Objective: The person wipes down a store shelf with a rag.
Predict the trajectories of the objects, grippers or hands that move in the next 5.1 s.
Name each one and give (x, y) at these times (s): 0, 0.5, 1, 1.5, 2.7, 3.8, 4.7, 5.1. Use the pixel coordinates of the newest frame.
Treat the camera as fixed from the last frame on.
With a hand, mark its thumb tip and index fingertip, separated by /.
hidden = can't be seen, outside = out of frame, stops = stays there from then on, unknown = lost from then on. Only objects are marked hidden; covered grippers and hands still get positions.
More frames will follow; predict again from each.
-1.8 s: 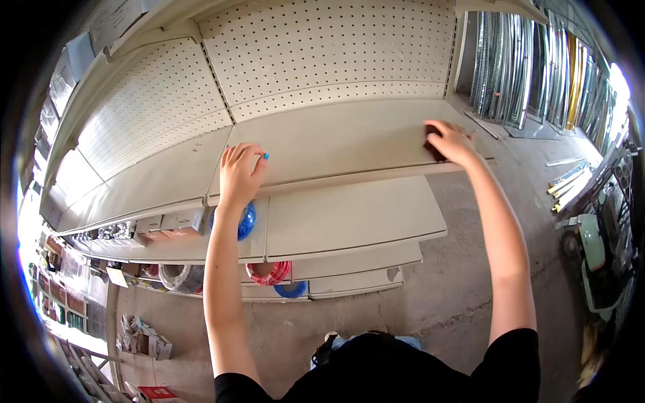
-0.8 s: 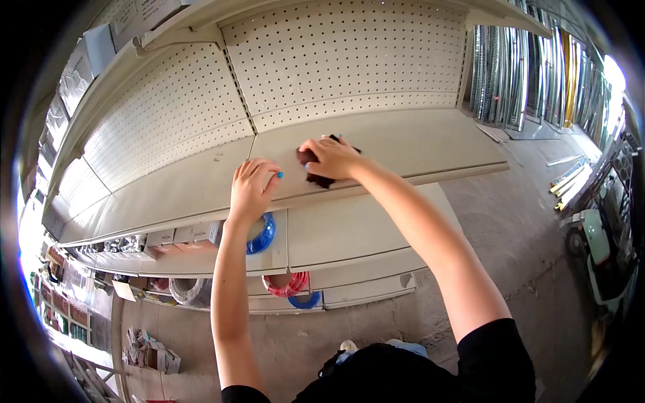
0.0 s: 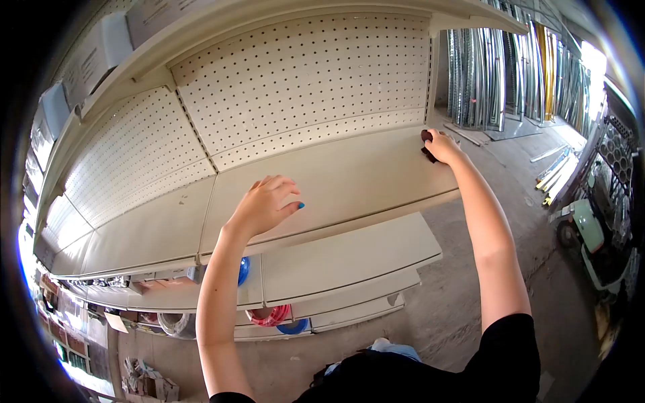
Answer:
dark brown rag: (428, 146) (409, 142) (373, 148) (422, 135) (341, 154) (280, 168) (219, 189) (216, 210)
left hand: (297, 207)/(295, 196) (334, 194)/(334, 186) (330, 193)/(328, 181) (303, 207)/(301, 193) (247, 224)/(244, 209) (213, 239)/(210, 224) (191, 230)/(189, 219) (191, 230)/(191, 220)
right hand: (426, 142)/(429, 131) (398, 136)/(397, 128) (372, 152)/(361, 137) (414, 133)/(413, 120) (339, 153)/(329, 140) (286, 167)/(267, 162) (227, 191)/(209, 187) (229, 212)/(202, 210)

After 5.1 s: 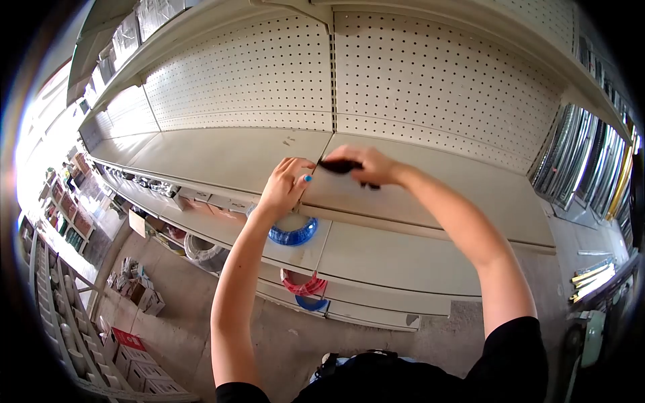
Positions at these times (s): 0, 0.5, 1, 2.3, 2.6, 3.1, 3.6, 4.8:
dark brown rag: (344, 167) (403, 155) (365, 179) (479, 207) (391, 190) (297, 179) hidden (305, 157)
left hand: (310, 175)/(311, 165) (311, 178)/(312, 170) (317, 184)/(317, 174) (322, 222)/(309, 181) (279, 221)/(268, 184) (243, 212)/(232, 180) (212, 199)/(214, 167) (215, 161)/(218, 151)
right hand: (356, 176)/(328, 160) (408, 157)/(395, 143) (375, 186)/(351, 172) (479, 214)/(477, 203) (390, 198)/(392, 185) (294, 180)/(297, 174) (228, 180)/(233, 178) (301, 152)/(304, 142)

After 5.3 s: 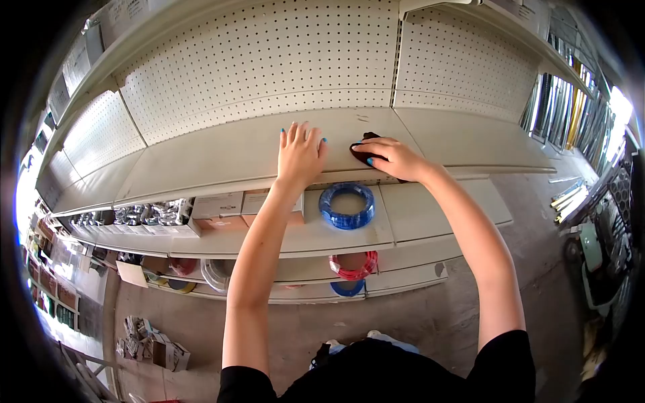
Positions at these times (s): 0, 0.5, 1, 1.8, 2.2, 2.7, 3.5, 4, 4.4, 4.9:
dark brown rag: (367, 153) (392, 124) (393, 152) (384, 151) (384, 151) (383, 151) (379, 148) (375, 147) (372, 138) (383, 155)
left hand: (321, 144)/(315, 131) (328, 140)/(325, 129) (336, 141)/(328, 134) (340, 143)/(327, 136) stops
right hand: (371, 160)/(356, 148) (390, 124)/(384, 115) (391, 161)/(386, 153) (388, 150)/(382, 153) (389, 151)/(381, 155) (392, 152)/(380, 153) (387, 147)/(376, 150) (381, 146)/(370, 149) (376, 135)/(367, 140) (383, 159)/(375, 159)

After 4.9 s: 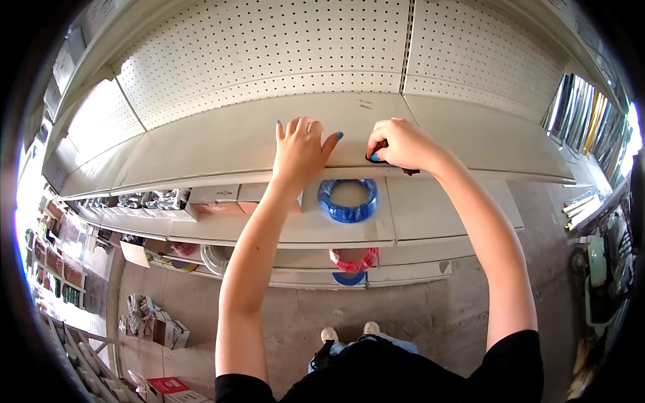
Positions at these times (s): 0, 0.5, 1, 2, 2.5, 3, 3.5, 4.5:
dark brown rag: (382, 151) (368, 124) (378, 143) (369, 136) (363, 148) (417, 149) (364, 155) (378, 111)
left hand: (333, 138)/(319, 129) (330, 135)/(318, 130) (334, 136)/(319, 130) (334, 135)/(318, 128) (328, 137)/(311, 131) (331, 134)/(314, 128) (324, 135)/(310, 128) (353, 128)/(348, 113)
right hand: (381, 156)/(374, 155) (367, 129)/(362, 118) (382, 145)/(371, 147) (375, 142)/(367, 141) (362, 154)/(357, 152) (412, 156)/(410, 154) (357, 163)/(356, 158) (379, 111)/(373, 112)

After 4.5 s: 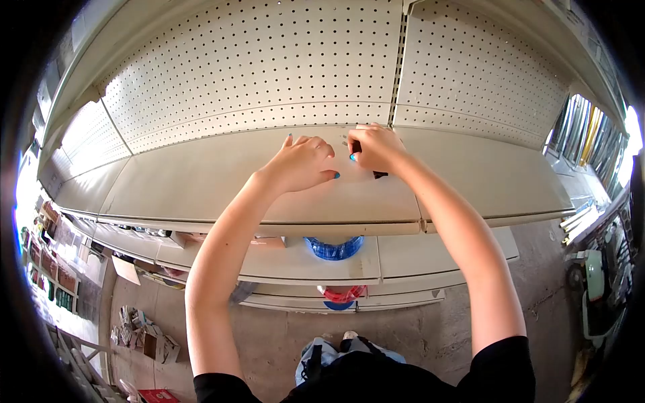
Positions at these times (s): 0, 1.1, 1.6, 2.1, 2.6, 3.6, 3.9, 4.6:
dark brown rag: (361, 151) (364, 160) (367, 167) (372, 150) (373, 156) (367, 148) (373, 154) (366, 148)
right hand: (362, 152)/(356, 152) (369, 163)/(364, 166) (374, 171)/(366, 174) (366, 136)/(360, 140) (362, 142)/(361, 145) (362, 135)/(355, 138) (366, 144)/(358, 148) (355, 147)/(353, 145)

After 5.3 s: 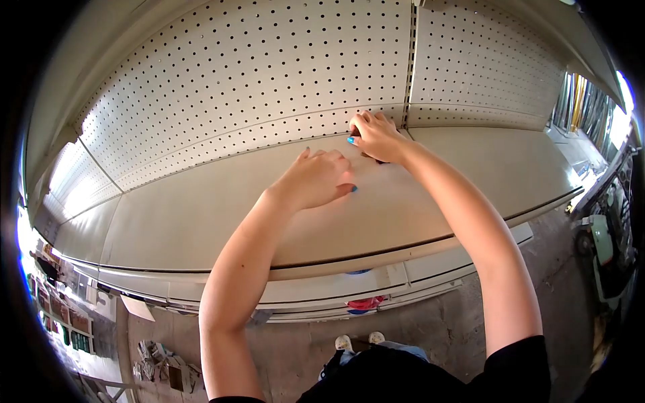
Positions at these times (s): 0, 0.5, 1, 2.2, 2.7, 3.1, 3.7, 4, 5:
dark brown rag: (363, 139) (363, 173) (347, 142) (341, 156) (333, 143) (359, 185) (355, 138) (371, 138) (370, 152)
left hand: (344, 189)/(340, 174) (333, 180)/(324, 157) (330, 181)/(323, 159) (319, 167)/(316, 159) (311, 169)/(311, 161) (313, 169)/(311, 163) (318, 175)/(314, 163) (322, 176)/(315, 161) (336, 175)/(316, 163)
right hand: (355, 140)/(355, 131) (372, 183)/(359, 170) (354, 146)/(346, 136) (350, 159)/(342, 149) (341, 145)/(333, 136) (368, 190)/(356, 181) (359, 133)/(349, 138) (372, 136)/(362, 135) (363, 137)/(355, 140)

